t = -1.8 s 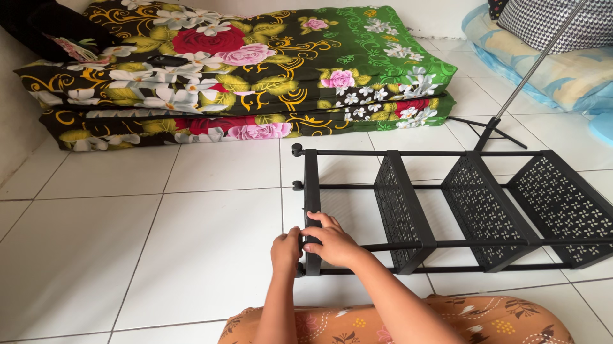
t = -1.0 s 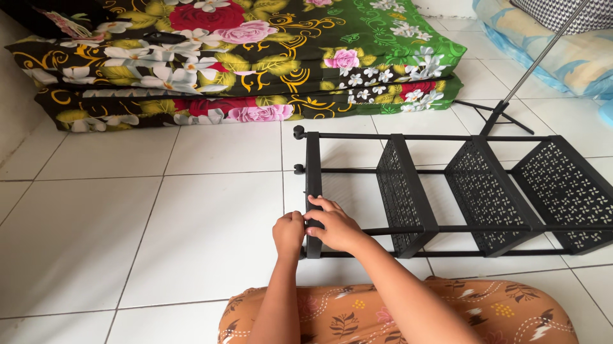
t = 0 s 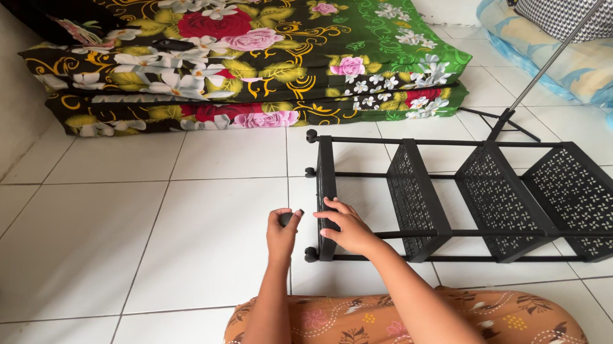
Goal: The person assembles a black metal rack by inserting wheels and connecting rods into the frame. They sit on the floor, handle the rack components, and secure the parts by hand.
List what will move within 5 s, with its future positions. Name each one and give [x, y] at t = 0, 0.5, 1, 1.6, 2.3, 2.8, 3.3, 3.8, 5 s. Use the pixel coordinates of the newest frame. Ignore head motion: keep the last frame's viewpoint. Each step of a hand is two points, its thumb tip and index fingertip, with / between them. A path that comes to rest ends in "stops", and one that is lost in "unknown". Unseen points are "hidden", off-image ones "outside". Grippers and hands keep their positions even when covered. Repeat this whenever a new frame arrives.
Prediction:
black tiered rack: [457, 198] [458, 197] [454, 198] [460, 201] [472, 191] [482, 207] [487, 222] [489, 233] [484, 228]
black caster wheel: [287, 219] [283, 219] [256, 238] stops
black caster wheel: [311, 136] [311, 136] [311, 136] [311, 136] [328, 109] [320, 135] [323, 164] [309, 184] [310, 180]
black caster wheel: [310, 172] [310, 172] [310, 172] [310, 172] [327, 133] [335, 115] [341, 124] [333, 137] [333, 137]
left hand: [299, 214]/[290, 214] [294, 216]/[287, 212] [254, 243]/[246, 238] [334, 197]/[319, 195] [336, 199]/[318, 182] [332, 221]/[315, 207] [281, 201]/[286, 189] [314, 173]/[315, 176] [315, 185]/[316, 191]
right hand: [323, 234]/[314, 216] [321, 234]/[314, 217] [321, 235]/[313, 219] [329, 214]/[351, 191] [337, 220]/[329, 219] [353, 167]/[370, 138] [350, 191]/[352, 177] [320, 200]/[326, 170] [318, 217]/[320, 190]

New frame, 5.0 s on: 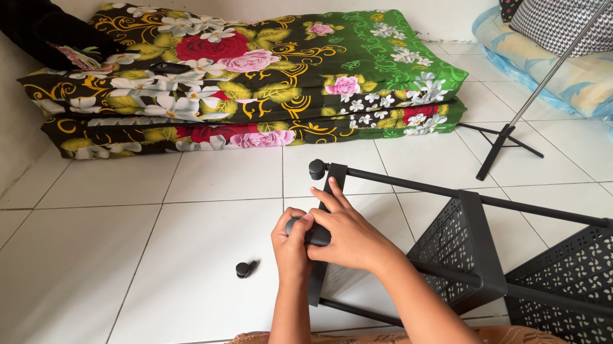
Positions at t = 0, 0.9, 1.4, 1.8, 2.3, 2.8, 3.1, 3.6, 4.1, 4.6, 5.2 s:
black tiered rack: [488, 270] [494, 268] [491, 269] [488, 270] [490, 270] [492, 271] [501, 280] [500, 281] [499, 275] [509, 278] [513, 278]
black caster wheel: [293, 226] [207, 233] [261, 225] [253, 233] [237, 264] [231, 268] stops
black caster wheel: [317, 169] [317, 169] [317, 169] [317, 169] [317, 169] [317, 169] [317, 169] [313, 195] [319, 195] [325, 195] [316, 191]
left hand: [306, 217]/[307, 224] [194, 219]/[202, 225] [264, 209]/[266, 215] [252, 228]/[253, 226] [248, 262]/[236, 257] [284, 215]/[280, 201] [306, 184]/[304, 164] [327, 184]/[321, 189] [321, 178]/[306, 186] [321, 181]/[300, 194] [318, 177]/[310, 191]
right hand: [309, 254]/[311, 224] [323, 261]/[321, 255] [314, 252]/[321, 248] [311, 248]/[319, 247] [312, 249]/[322, 247] [309, 238]/[315, 216] [315, 258]/[318, 230] [328, 221]/[335, 205] [337, 186]/[339, 188] stops

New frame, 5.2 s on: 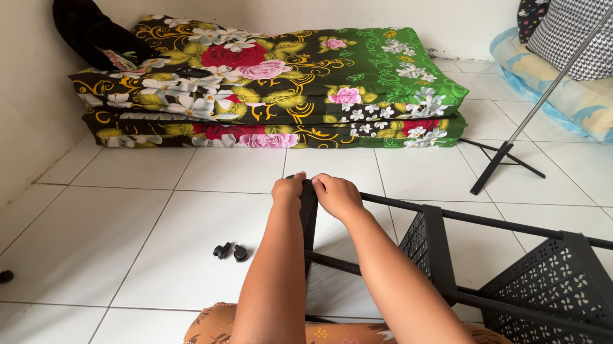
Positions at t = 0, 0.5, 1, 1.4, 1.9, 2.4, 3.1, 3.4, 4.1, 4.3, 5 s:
black tiered rack: [462, 273] [461, 273] [462, 273] [462, 273] [462, 273] [463, 273] [458, 271] [452, 269] [448, 268] [448, 267] [446, 263]
black caster wheel: [291, 181] [291, 184] [295, 178] [296, 182] [295, 181] [296, 181] [289, 180] [285, 178] [282, 180] [282, 180] [247, 171]
left hand: [303, 173]/[297, 186] [302, 172]/[303, 179] [302, 173]/[294, 171] [302, 171]/[294, 178] [302, 174]/[293, 179] [301, 173]/[293, 179] [306, 173]/[301, 184] [301, 170]/[296, 184] [296, 174]/[290, 183] [295, 174]/[291, 183] [251, 158]/[256, 172]
right hand: [316, 182]/[315, 186] [315, 181]/[314, 184] [317, 183]/[315, 186] [318, 181]/[316, 184] [318, 182]/[316, 184] [318, 182]/[316, 184] [316, 180]/[316, 183] [303, 188]/[309, 179] stops

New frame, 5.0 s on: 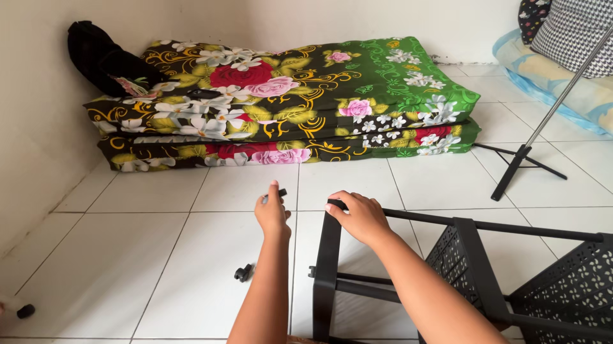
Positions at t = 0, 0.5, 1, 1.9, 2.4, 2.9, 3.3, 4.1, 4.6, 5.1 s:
black tiered rack: [493, 285] [469, 286] [428, 278] [494, 295] [488, 263] [480, 267] [480, 278] [472, 271] [461, 258] [459, 254]
black caster wheel: [274, 196] [255, 234] [246, 275] [247, 270] stops
black caster wheel: [312, 272] [312, 272] [312, 272] [312, 272] [320, 229] [328, 188] [328, 192] [321, 201] [314, 206] [315, 208]
left hand: [274, 180]/[278, 194] [255, 231]/[253, 230] [243, 279]/[235, 276] [342, 201]/[336, 205] [344, 188]/[343, 181] [344, 219]/[329, 224] [349, 240]/[322, 224] [338, 255]/[321, 234] [311, 203]/[300, 204] [318, 198]/[315, 208]
right hand: [328, 207]/[332, 202] [330, 209]/[335, 200] [331, 211]/[334, 202] [352, 200]/[362, 213] [357, 184]/[370, 194] [342, 247]/[353, 241] [336, 286]/[347, 280] [346, 235]/[347, 234] [320, 222]/[326, 204] [328, 213]/[332, 197]

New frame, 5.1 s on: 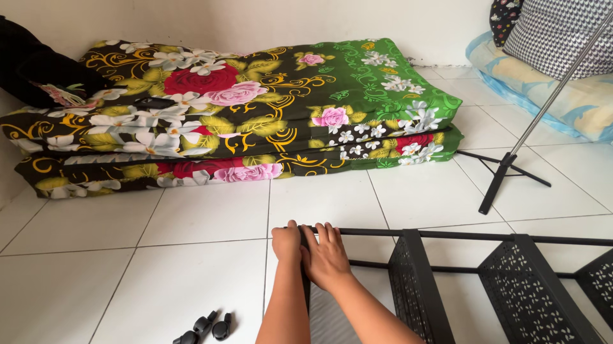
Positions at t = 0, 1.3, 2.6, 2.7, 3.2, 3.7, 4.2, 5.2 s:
black tiered rack: [458, 294] [456, 290] [456, 293] [455, 293] [456, 290] [460, 293] [309, 304] [309, 304]
black caster wheel: [288, 230] [285, 230] [287, 229] [286, 228] [256, 258] [271, 233] [202, 278] [155, 343]
left hand: [291, 223]/[288, 233] [285, 223]/[286, 229] [286, 220]/[284, 231] [285, 220]/[283, 226] [252, 238]/[244, 249] [269, 224]/[265, 230] [209, 278]/[198, 272] outside
right hand: [302, 247]/[307, 225] [303, 248]/[306, 226] [303, 247]/[306, 226] [303, 247]/[306, 226] [302, 250]/[305, 229] [306, 248]/[309, 228] [274, 263]/[273, 238] outside/[142, 337]

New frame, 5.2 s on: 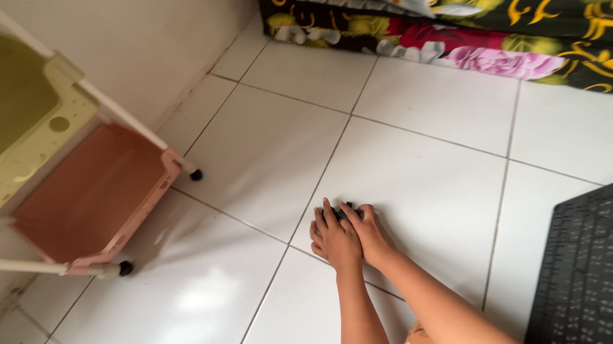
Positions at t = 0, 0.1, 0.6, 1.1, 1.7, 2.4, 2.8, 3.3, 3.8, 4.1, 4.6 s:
black tiered rack: [579, 277] [579, 277] [579, 277] [579, 277] outside outside outside outside outside outside outside
left hand: [341, 220]/[325, 202] [342, 220]/[325, 201] [397, 222]/[394, 206] outside outside outside outside outside outside outside outside/[591, 272]
right hand: [342, 228]/[339, 203] [346, 231]/[340, 203] [398, 246]/[414, 200] outside outside outside outside outside outside outside outside

